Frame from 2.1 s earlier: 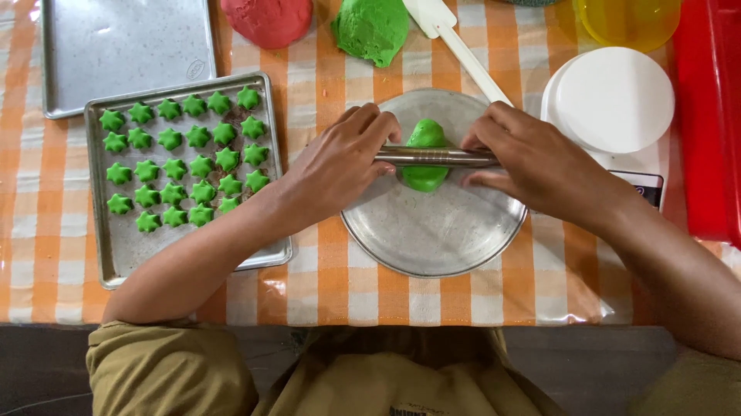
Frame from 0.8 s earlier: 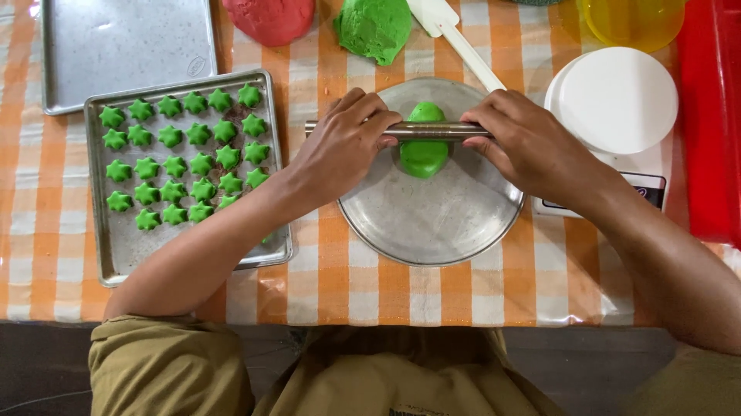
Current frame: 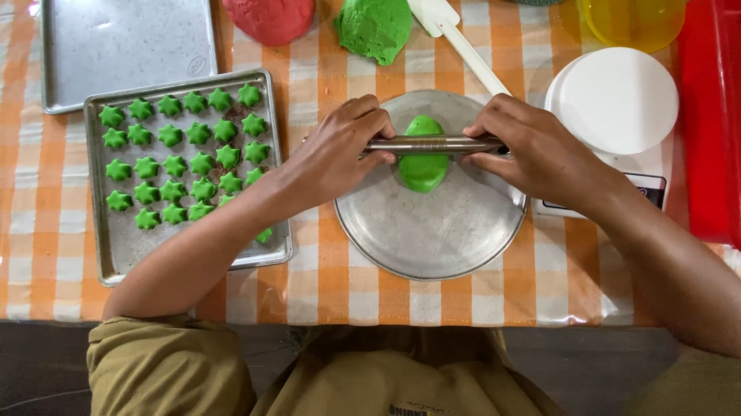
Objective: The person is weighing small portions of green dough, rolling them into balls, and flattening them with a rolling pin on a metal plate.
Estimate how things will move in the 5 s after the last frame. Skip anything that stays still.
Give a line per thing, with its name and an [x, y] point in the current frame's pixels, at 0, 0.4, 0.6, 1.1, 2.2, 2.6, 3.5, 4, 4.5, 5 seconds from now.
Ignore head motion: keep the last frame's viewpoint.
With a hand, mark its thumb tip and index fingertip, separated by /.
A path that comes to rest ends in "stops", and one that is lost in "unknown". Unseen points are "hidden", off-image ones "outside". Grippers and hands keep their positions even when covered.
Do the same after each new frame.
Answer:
steel rolling pin: [423, 144] [423, 136] [425, 138] [425, 126] [424, 114] [422, 99] [425, 114] [424, 130] [423, 138] [423, 141]
oval piece of green dough: [423, 154] [423, 151] [423, 151] [423, 145] [421, 138] stops
left hand: [393, 155]/[388, 140] [395, 141]/[392, 133] [397, 151]/[393, 126] [391, 127]/[386, 119] [391, 135]/[388, 102] [388, 106]/[385, 83] [380, 117]/[379, 91] [374, 138]/[375, 119] [376, 151]/[372, 136] [374, 146]/[368, 150]
right hand: [469, 162]/[471, 139] [465, 149]/[465, 134] [466, 158]/[463, 127] [465, 139]/[465, 121] [469, 134]/[468, 102] [474, 106]/[463, 81] [464, 130]/[463, 96] [467, 144]/[466, 121] [467, 149]/[467, 129] [464, 143]/[460, 132]

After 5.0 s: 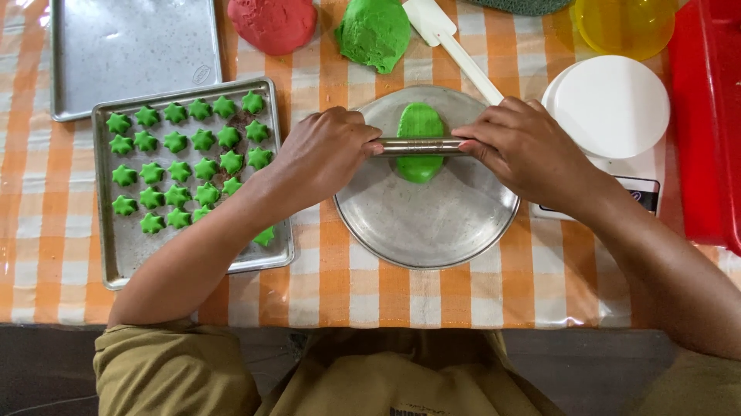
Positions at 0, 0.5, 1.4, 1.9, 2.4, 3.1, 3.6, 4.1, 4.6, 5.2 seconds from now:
steel rolling pin: [421, 147] [421, 163] [423, 180] [423, 188] [422, 170] [421, 165] [421, 160] [422, 144] [420, 126] [421, 106]
left hand: [374, 151]/[368, 156] [379, 174]/[372, 155] [384, 196]/[378, 172] [382, 213]/[380, 178] [381, 178]/[375, 170] [384, 169]/[381, 161] [389, 172]/[381, 153] [392, 159]/[387, 133] [381, 131]/[383, 118] [375, 112]/[379, 85]
right hand: [461, 148]/[457, 138] [465, 180]/[469, 157] [457, 197]/[462, 175] [458, 205]/[462, 183] [460, 183]/[462, 171] [454, 175]/[457, 160] [457, 175]/[461, 154] [459, 160]/[461, 133] [456, 129]/[458, 110] [473, 112]/[460, 78]

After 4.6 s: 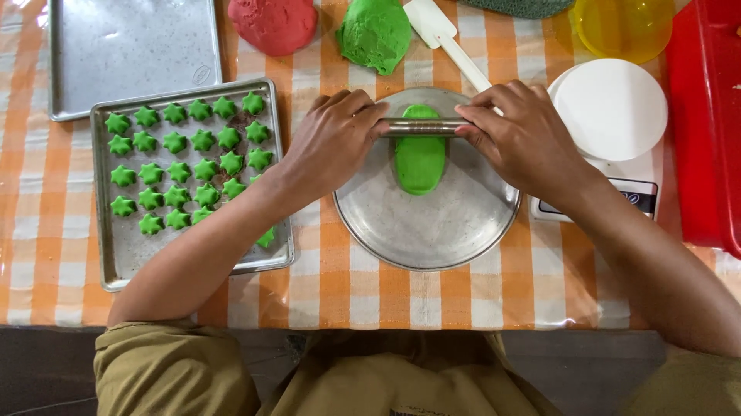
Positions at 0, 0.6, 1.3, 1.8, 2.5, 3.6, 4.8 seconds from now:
steel rolling pin: [421, 127] [422, 107] [421, 116] [421, 124] [421, 143] [422, 168] [421, 176]
left hand: [383, 132]/[384, 119] [376, 113]/[380, 86] [376, 129]/[378, 111] [367, 128]/[381, 117] [374, 148]/[371, 144] [380, 176]/[373, 166] [380, 184]/[371, 177]
right hand: [458, 130]/[459, 111] [473, 114]/[461, 79] [467, 127]/[462, 104] [467, 134]/[456, 111] [463, 145]/[464, 137] [455, 181]/[459, 155] [459, 185]/[464, 176]

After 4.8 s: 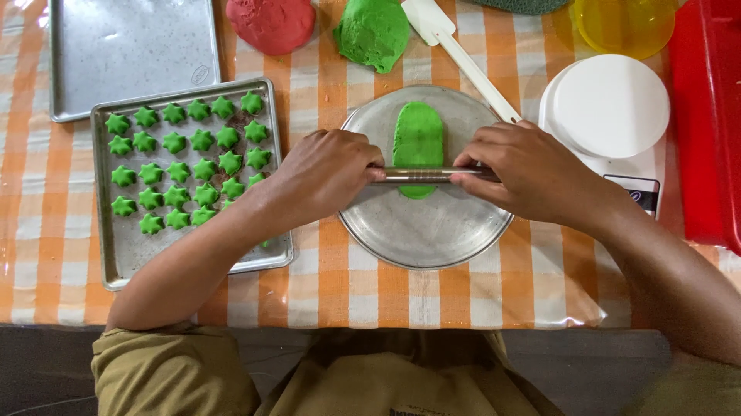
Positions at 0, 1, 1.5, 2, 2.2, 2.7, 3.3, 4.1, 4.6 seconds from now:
steel rolling pin: [420, 176] [420, 167] [420, 149] [422, 130] [422, 133] [422, 120] [418, 99] [420, 109] [421, 121]
left hand: [379, 184]/[371, 176] [385, 179]/[377, 158] [384, 150]/[381, 142] [381, 132]/[380, 128] [382, 145]/[380, 123] [379, 135]/[377, 110] [371, 110]/[375, 90] [369, 116]/[376, 102] [380, 139]/[376, 120]
right hand: [459, 185]/[464, 175] [458, 183]/[460, 157] [456, 158]/[459, 138] [461, 132]/[467, 119] [463, 147]/[466, 119] [465, 130]/[465, 98] [475, 102]/[458, 74] [470, 115]/[459, 93] [466, 133]/[470, 114]

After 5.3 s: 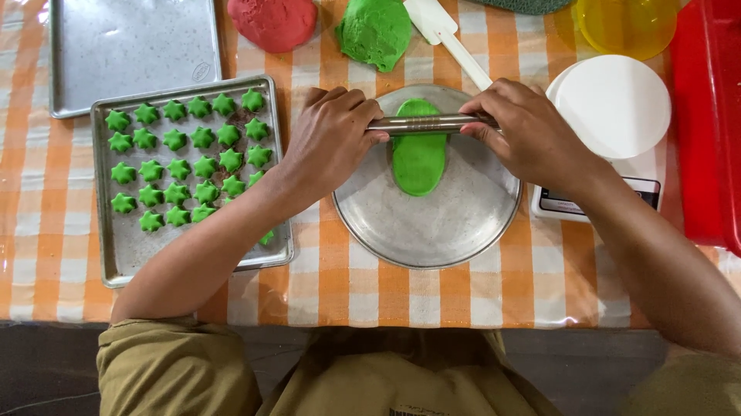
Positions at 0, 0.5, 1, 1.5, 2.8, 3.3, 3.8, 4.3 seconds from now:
steel rolling pin: [421, 124] [421, 133] [420, 141] [420, 144] [421, 171] [422, 175] [422, 180] [422, 185]
left hand: [382, 129]/[377, 122] [380, 129]/[379, 125] [383, 148]/[375, 142] [376, 149]/[368, 153] [391, 181]/[386, 162] [383, 184]/[374, 173] [381, 197]/[372, 178] [376, 200]/[375, 174]
right hand: [463, 129]/[464, 115] [457, 138]/[457, 113] [455, 151]/[456, 133] [450, 150]/[456, 139] [456, 184]/[460, 165] [459, 181]/[461, 170] [459, 195]/[461, 176] [460, 197]/[466, 184]

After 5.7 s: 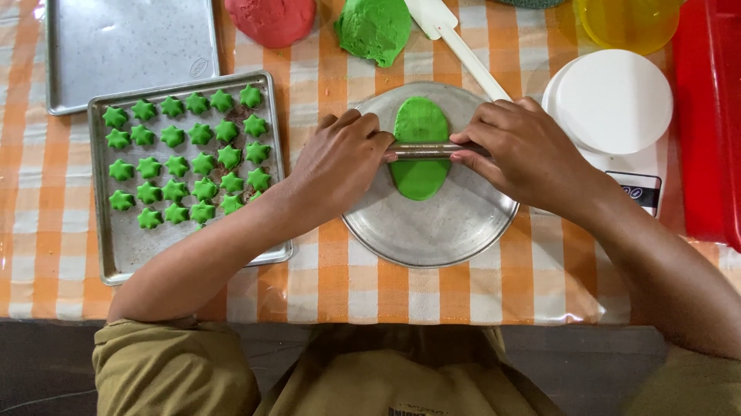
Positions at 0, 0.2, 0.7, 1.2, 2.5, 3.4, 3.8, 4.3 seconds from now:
steel rolling pin: [423, 150] [423, 154] [423, 140] [421, 128] [422, 99] [421, 110] [421, 112] [423, 123]
left hand: [376, 158]/[383, 145] [388, 162]/[388, 142] [385, 150]/[386, 134] [386, 130]/[385, 126] [384, 104]/[375, 107] [387, 128]/[380, 104] [377, 113]/[382, 118] [387, 135]/[383, 122]
right hand: [456, 158]/[460, 146] [456, 168]/[457, 143] [457, 148]/[458, 131] [455, 132]/[458, 121] [461, 109]/[460, 93] [459, 129]/[466, 107] [456, 116]/[454, 102] [457, 130]/[461, 113]

